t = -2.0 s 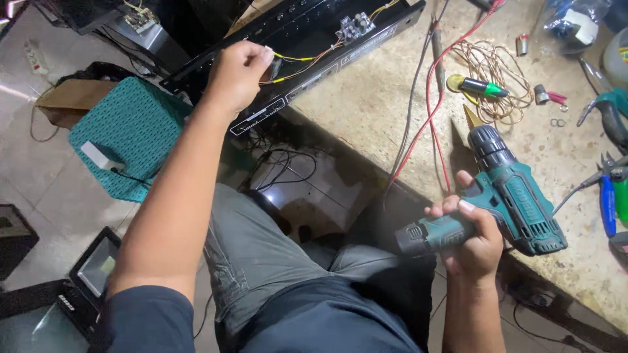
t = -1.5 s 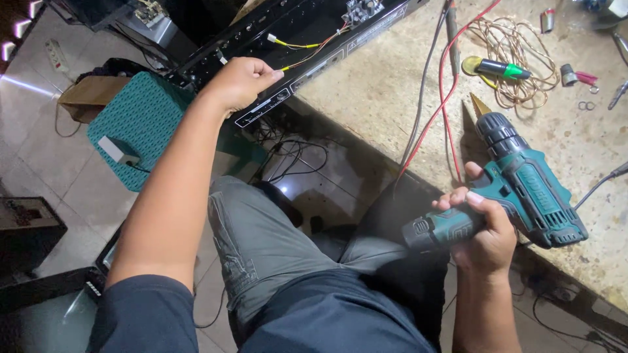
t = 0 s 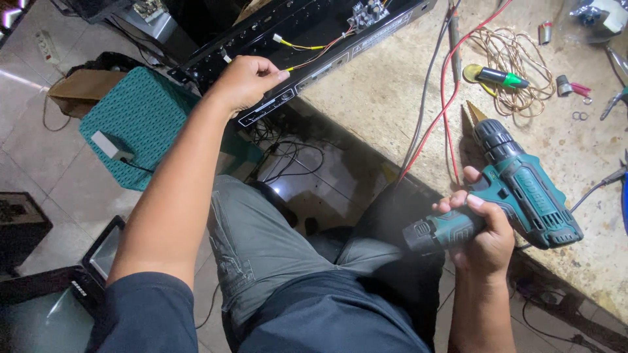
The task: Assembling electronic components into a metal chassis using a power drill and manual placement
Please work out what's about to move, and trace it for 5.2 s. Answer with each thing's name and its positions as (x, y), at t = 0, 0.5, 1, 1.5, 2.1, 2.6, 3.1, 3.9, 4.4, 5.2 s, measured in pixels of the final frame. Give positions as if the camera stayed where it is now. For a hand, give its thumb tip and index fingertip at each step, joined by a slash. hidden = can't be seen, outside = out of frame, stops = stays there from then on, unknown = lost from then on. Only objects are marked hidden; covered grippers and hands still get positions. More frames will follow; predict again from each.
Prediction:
teal cordless drill with step bit: (518, 192) (516, 192) (517, 214) (492, 237) (427, 235) (439, 217) (572, 212) (375, 193) (360, 170) (349, 154)
black metal chassis with circuit board and wires: (299, 47) (299, 47) (299, 47) (299, 47) (299, 47) (299, 47) (299, 47) (299, 47) (330, 31) (323, 30)
small round socket connector: hidden hidden (346, 86) (405, 95) (412, 92) stops
left hand: (283, 76)/(278, 84) (285, 77)/(280, 84) (347, 70)/(341, 71) (419, 103)/(408, 88) (435, 170)/(435, 162) (346, 192)/(367, 191) (341, 157)/(357, 142) (296, 216)/(310, 204) (292, 125)/(281, 88) (285, 101)/(287, 107)
right hand: (477, 202)/(469, 170) (476, 203)/(469, 171) (458, 215)/(455, 202) (444, 219)/(446, 208) (413, 212)/(421, 215) (395, 214)/(396, 210) (481, 202)/(522, 157) (340, 221)/(326, 202) (333, 174)/(322, 177) (322, 155)/(312, 151)

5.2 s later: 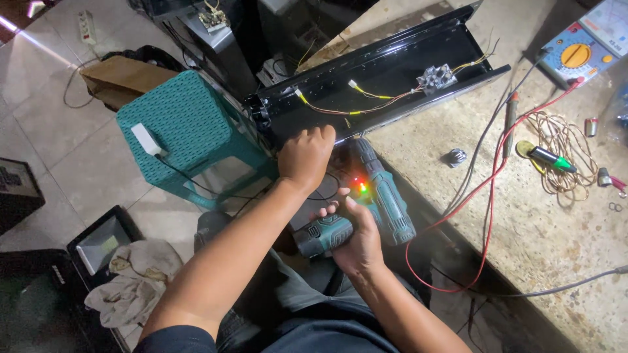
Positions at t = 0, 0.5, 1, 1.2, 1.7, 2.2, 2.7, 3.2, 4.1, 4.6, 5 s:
teal cordless drill with step bit: (379, 201) (372, 195) (371, 194) (375, 196) (376, 195) (386, 195) (387, 197) (385, 194) (388, 195) (394, 188) (386, 187)
black metal chassis with circuit board and wires: (378, 83) (371, 84) (368, 85) (371, 83) (369, 84) (367, 85) (366, 87) (363, 85) (377, 101) stops
left hand: (321, 134)/(322, 141) (322, 138)/(324, 143) (319, 138)/(323, 143) (319, 138)/(322, 143) (321, 137)/(323, 143) (321, 136)/(325, 142) (323, 135)/(327, 140) (323, 134)/(326, 139) (341, 164)/(355, 148) (401, 252)/(392, 239) (329, 171)/(335, 151)
right hand: (353, 197)/(341, 189) (350, 199)/(343, 198) (356, 207)/(351, 198) (358, 208)/(352, 196) (357, 206)/(351, 198) (356, 203)/(350, 204) (356, 203)/(347, 215) (351, 201)/(343, 210) (342, 212)/(351, 201) (349, 205)/(354, 209) (362, 198)/(351, 206)

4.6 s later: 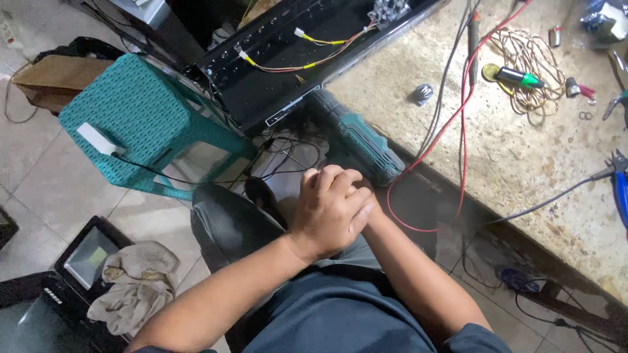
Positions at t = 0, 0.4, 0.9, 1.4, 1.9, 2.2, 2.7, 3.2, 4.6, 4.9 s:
teal cordless drill with step bit: (359, 140) (356, 142) (350, 151) (364, 151) (375, 145) (373, 145) (362, 148) (351, 155) (380, 140) (376, 143)
black metal chassis with circuit board and wires: (316, 44) (316, 44) (314, 31) (314, 35) (318, 32) (316, 32) (315, 29) (314, 27) (321, 32) (314, 31)
left hand: (377, 204)/(367, 193) (287, 136)/(286, 112) (282, 104)/(285, 110) stops
right hand: (317, 167)/(324, 170) (334, 158)/(324, 169) (307, 165)/(311, 171) (322, 154)/(324, 158) (342, 163)/(344, 161) (343, 162)/(343, 162) (337, 166)/(333, 159) (320, 167)/(314, 165) (356, 160)/(349, 151) (347, 161)/(341, 157)

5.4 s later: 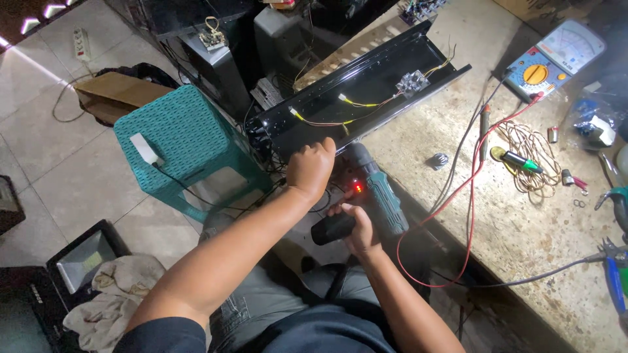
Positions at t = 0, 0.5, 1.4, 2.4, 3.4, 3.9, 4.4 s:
teal cordless drill with step bit: (377, 196) (382, 193) (397, 186) (389, 189) (395, 188) (373, 197) (375, 198)
right hand: (348, 204)/(343, 208) (357, 208)/(355, 195) (369, 202)/(366, 195) (366, 196)/(363, 206) (377, 214)/(371, 204) (343, 206)/(335, 213) (342, 203)/(338, 211)

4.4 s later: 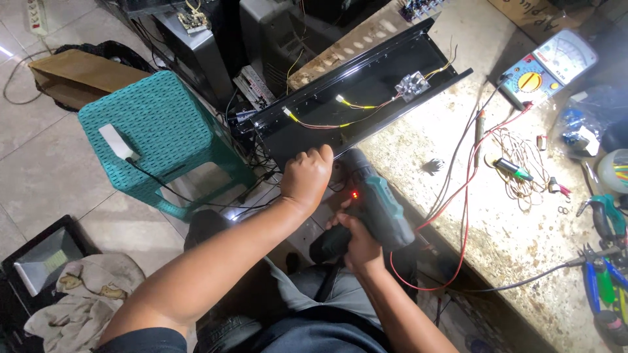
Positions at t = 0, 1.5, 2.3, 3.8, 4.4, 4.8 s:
teal cordless drill with step bit: (377, 206) (367, 202) (399, 211) (540, 281) (526, 268) (526, 268)
black metal chassis with circuit board and wires: (358, 96) (358, 94) (359, 97) (361, 94) (340, 100) (185, 149)
left hand: (317, 152)/(320, 159) (318, 150)/(320, 156) (320, 149)/(321, 155) (311, 90)/(301, 86) (255, 113)/(266, 106) (270, 102)/(248, 64)
right hand: (343, 210)/(338, 218) (344, 213)/(339, 200) (372, 226)/(362, 219) (532, 307)/(583, 277) (315, 178)/(339, 152) (287, 198)/(306, 143)

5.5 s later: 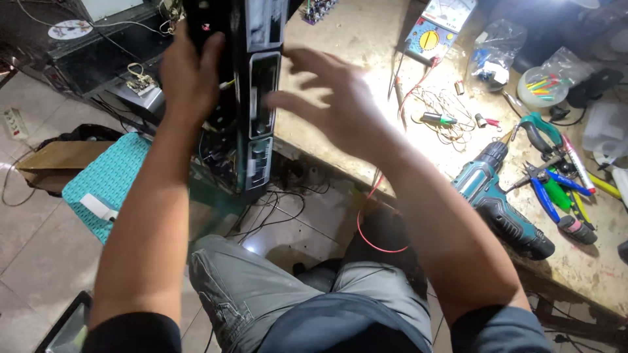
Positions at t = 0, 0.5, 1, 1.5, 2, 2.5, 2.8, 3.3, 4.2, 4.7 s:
black metal chassis with circuit board and wires: (245, 83) (281, 105) (292, 129) (294, 132) (295, 127) (290, 131) (289, 129) (288, 127) (287, 127) (283, 128)
small round socket connector: (364, 136) (363, 139) (309, 172) (305, 168) (304, 164) (305, 169) (304, 167) (303, 166) (303, 165) (313, 198)
left hand: (215, 40)/(202, 26) (253, 99)/(246, 101) (265, 107)/(256, 107) (267, 107)/(261, 104) (267, 114)/(260, 94) (290, 185)/(291, 170) (289, 182)/(290, 168) (289, 183)/(290, 167) (287, 185)/(287, 168) (307, 210)/(311, 180)
right hand: (275, 106)/(290, 49) (352, 141)/(360, 138) (310, 183)/(312, 180) (311, 176)/(311, 169) (310, 173)/(311, 167) (308, 169)/(314, 170) (307, 170)/(313, 169) (305, 171)/(311, 168) (305, 174)/(309, 167) (315, 210)/(313, 198)

